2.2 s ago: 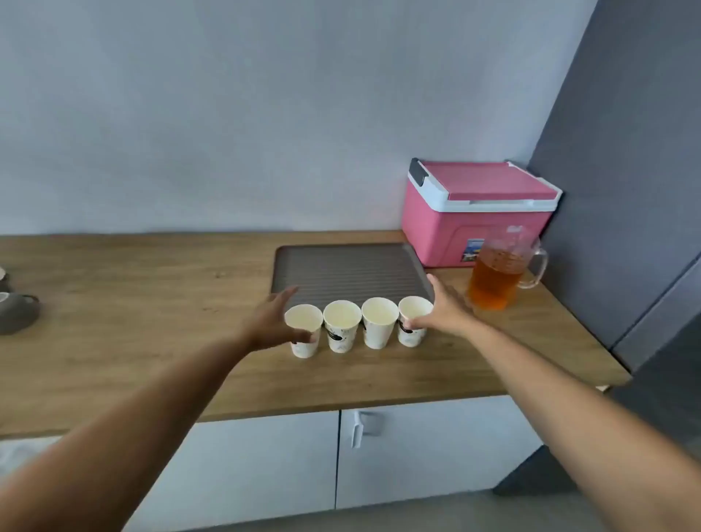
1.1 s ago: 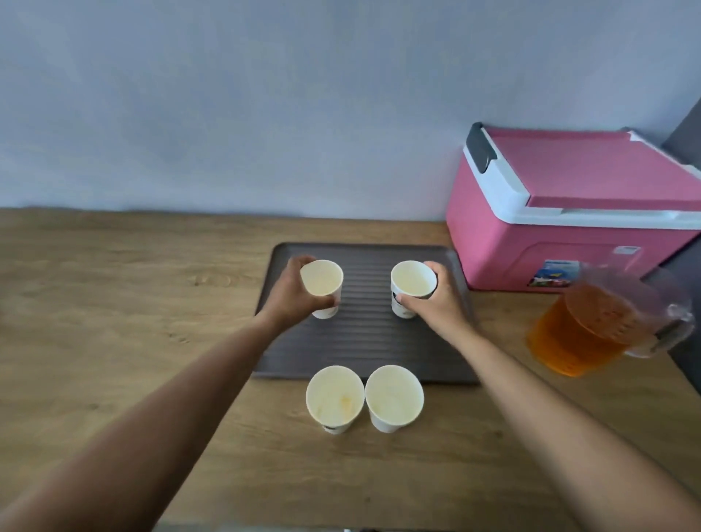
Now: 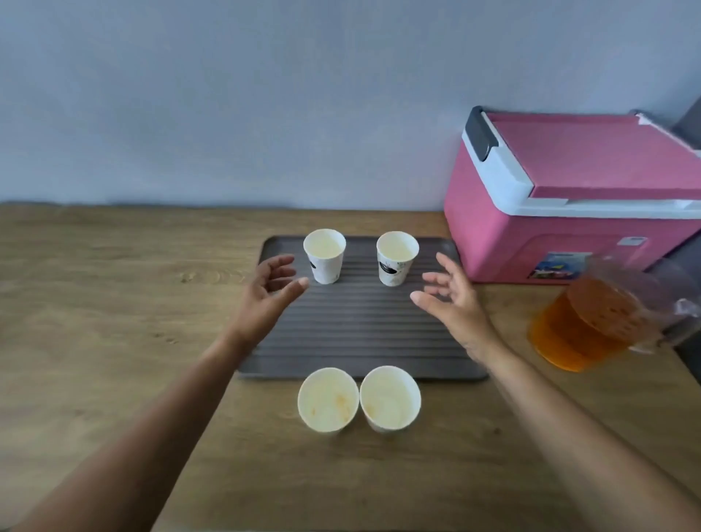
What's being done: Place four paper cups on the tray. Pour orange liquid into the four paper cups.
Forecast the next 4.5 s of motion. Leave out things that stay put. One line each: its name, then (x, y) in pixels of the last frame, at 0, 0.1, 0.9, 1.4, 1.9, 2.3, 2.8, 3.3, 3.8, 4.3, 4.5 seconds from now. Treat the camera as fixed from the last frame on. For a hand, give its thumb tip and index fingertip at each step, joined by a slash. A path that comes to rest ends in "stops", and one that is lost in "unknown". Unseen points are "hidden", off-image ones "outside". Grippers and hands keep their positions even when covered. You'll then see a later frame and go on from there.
white paper cup: (329, 400) (329, 400) (308, 367) (321, 308) stops
white paper cup: (390, 399) (390, 399) (397, 369) (399, 307) stops
clear measuring pitcher: (600, 315) (600, 315) (600, 315) (600, 315) (600, 315) (600, 315) (600, 315) (600, 315) (600, 321) (574, 332) (564, 338)
left hand: (310, 284)/(294, 259) (299, 319)/(294, 289) (317, 402)/(302, 349) (336, 332)/(315, 289) (334, 332)/(315, 293) (333, 345)/(308, 281) (421, 302)/(426, 289) (608, 267)/(598, 264) (624, 260)/(619, 253) (565, 263)/(564, 259) (534, 264)/(541, 261)
right hand: (405, 299)/(433, 257) (412, 341)/(424, 289) (383, 399)/(408, 348) (386, 329)/(406, 288) (382, 329)/(404, 295) (391, 346)/(417, 296) (562, 355)/(540, 367) outside (690, 308)/(672, 312) (661, 299)/(647, 275) (665, 301)/(627, 264)

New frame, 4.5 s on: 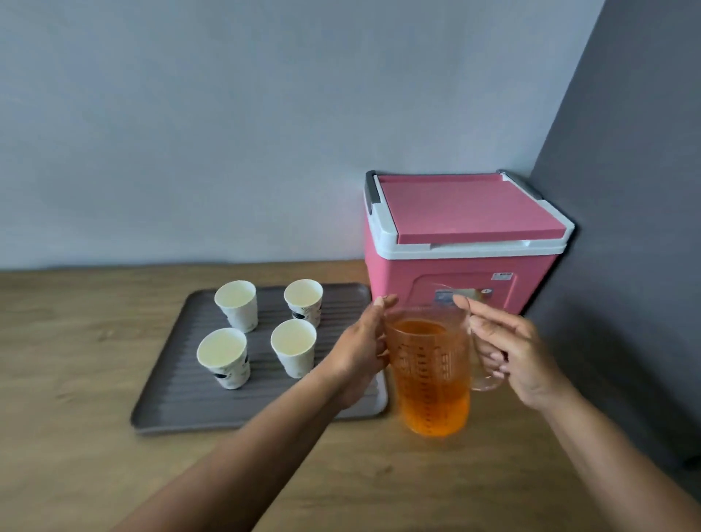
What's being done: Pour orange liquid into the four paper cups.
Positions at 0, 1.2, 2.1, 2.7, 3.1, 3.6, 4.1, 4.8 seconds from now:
white paper cup: (295, 348) (298, 343) (294, 345) (296, 350) (296, 354) (297, 359) (299, 363) (300, 366)
clear measuring pitcher: (429, 364) (386, 355) (376, 356) (375, 354) (377, 353) (377, 358) (381, 358) (387, 359)
left hand: (381, 298)/(399, 295) (313, 358)/(276, 313) (305, 369)/(286, 315) (306, 371)/(289, 318) (305, 373)/(289, 322) (307, 380)/(291, 327) stops
right hand: (473, 322)/(460, 293) (413, 304)/(398, 290) (383, 298)/(365, 290) (370, 299)/(347, 293) (370, 300)/(355, 292) (363, 302)/(349, 296) (363, 302)/(349, 298) (370, 304)/(356, 299)

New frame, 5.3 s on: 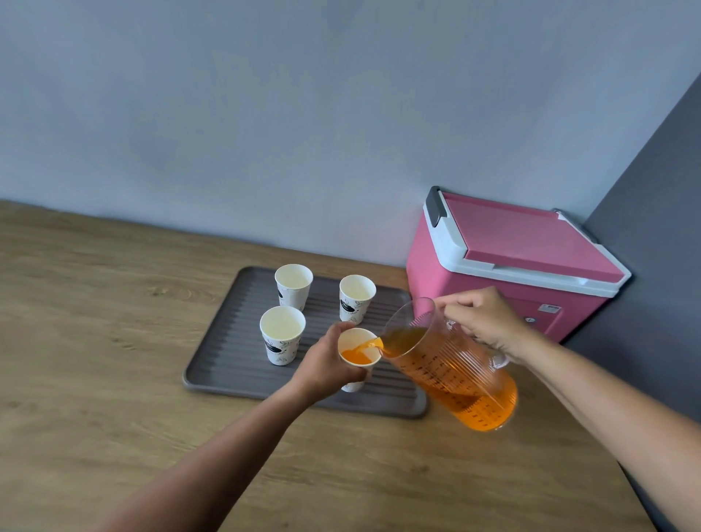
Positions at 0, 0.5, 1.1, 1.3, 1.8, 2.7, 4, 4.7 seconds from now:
white paper cup: (283, 335) (283, 335) (283, 335) (283, 335) (283, 335) (283, 335) (283, 335) (296, 324)
white paper cup: (358, 356) (359, 357) (360, 357) (360, 358) (361, 357) (359, 343) (343, 346) (343, 346)
clear measuring pitcher: (447, 365) (448, 368) (449, 368) (450, 369) (450, 369) (444, 368) (400, 352) (389, 346)
left hand: (368, 374)/(354, 324) (370, 373)/(355, 324) (371, 375)/(355, 325) (371, 375)/(356, 325) (373, 373)/(358, 325) (369, 358)/(355, 313) (298, 352)/(260, 298) (311, 345)/(292, 297)
right hand: (446, 308)/(431, 300) (446, 314)/(430, 307) (445, 314)/(429, 306) (445, 315)/(428, 307) (446, 315)/(429, 306) (462, 310)/(448, 300) (417, 287)/(407, 283) (398, 285)/(378, 286)

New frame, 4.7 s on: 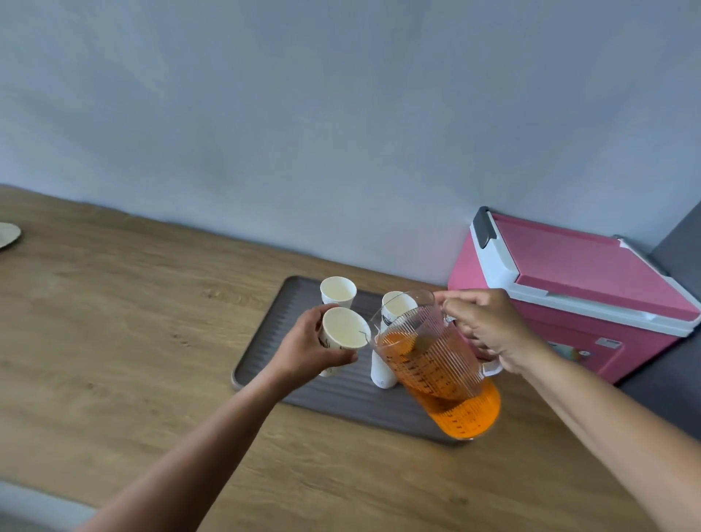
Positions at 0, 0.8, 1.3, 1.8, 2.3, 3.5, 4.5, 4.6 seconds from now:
white paper cup: (343, 337) (343, 343) (343, 345) (342, 346) (343, 348) stops
left hand: (356, 359)/(339, 309) (358, 366)/(340, 318) (358, 367)/(341, 319) (357, 368)/(341, 321) (359, 369)/(342, 322) stops
right hand: (448, 307)/(428, 306) (432, 296)/(416, 293) (423, 291)/(413, 289) (420, 291)/(411, 290) (421, 290)/(411, 290) (424, 296)/(412, 298) (430, 297)/(414, 296) (433, 299)/(418, 297)

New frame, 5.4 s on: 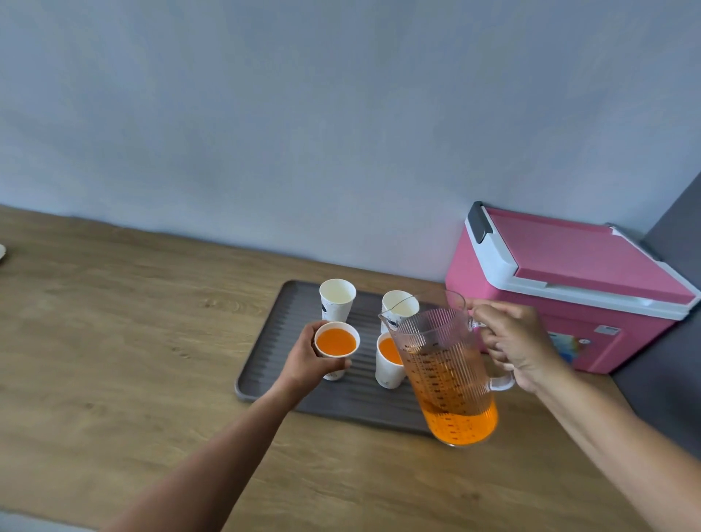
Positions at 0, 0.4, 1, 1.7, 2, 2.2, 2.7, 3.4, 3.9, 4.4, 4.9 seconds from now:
white paper cup: (399, 309) (399, 309) (399, 309) (406, 284) (406, 264) (402, 267) (401, 278) (398, 284) stops
clear measuring pitcher: (444, 371) (450, 367) (472, 345) (482, 329) (487, 308) (490, 296) (491, 298) (489, 299) (492, 298) stops
left hand: (350, 366)/(331, 329) (354, 369)/(329, 323) (404, 321)/(384, 277) (416, 299)/(396, 266) (417, 282)/(402, 243) (415, 284)/(398, 245) (411, 299)/(397, 256) (411, 304)/(395, 263) stops
right hand: (469, 306)/(458, 301) (473, 302)/(463, 298) (502, 290)/(486, 282) (509, 272)/(497, 270) (505, 240)/(497, 244) (494, 231)/(485, 237) (475, 232)/(479, 242) (466, 236)/(482, 251) (468, 237)/(484, 249) (468, 234)/(482, 246) (469, 233)/(478, 245)

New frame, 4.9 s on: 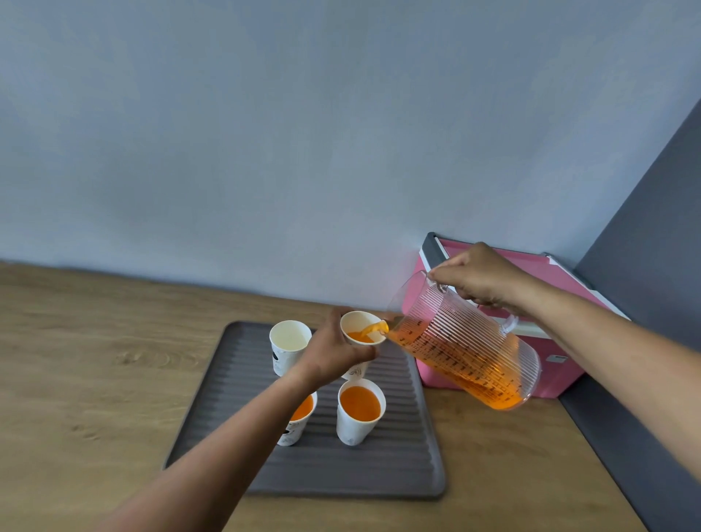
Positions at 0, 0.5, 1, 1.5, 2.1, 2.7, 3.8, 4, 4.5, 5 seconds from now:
white paper cup: (360, 340) (364, 342) (364, 342) (367, 342) (373, 341) (368, 332) (355, 355) stops
clear measuring pitcher: (463, 343) (466, 346) (467, 345) (470, 345) (475, 347) (448, 352) (441, 356) (437, 349) (404, 335) (394, 326)
left hand: (378, 350)/(355, 310) (382, 351)/(358, 311) (384, 350)/(360, 312) (387, 349)/(362, 309) (392, 348)/(369, 308) (385, 340)/(363, 301) (364, 373)/(349, 329) (353, 365)/(345, 322) (306, 363)/(274, 310) (305, 357)/(283, 324)
right hand: (434, 277)/(442, 287) (435, 279)/(445, 290) (436, 279)/(446, 289) (438, 276)/(448, 286) (443, 276)/(454, 289) (456, 284)/(454, 296) (463, 300)/(452, 306) (459, 292)/(449, 295) (424, 273)/(411, 273) (405, 263)/(394, 266)

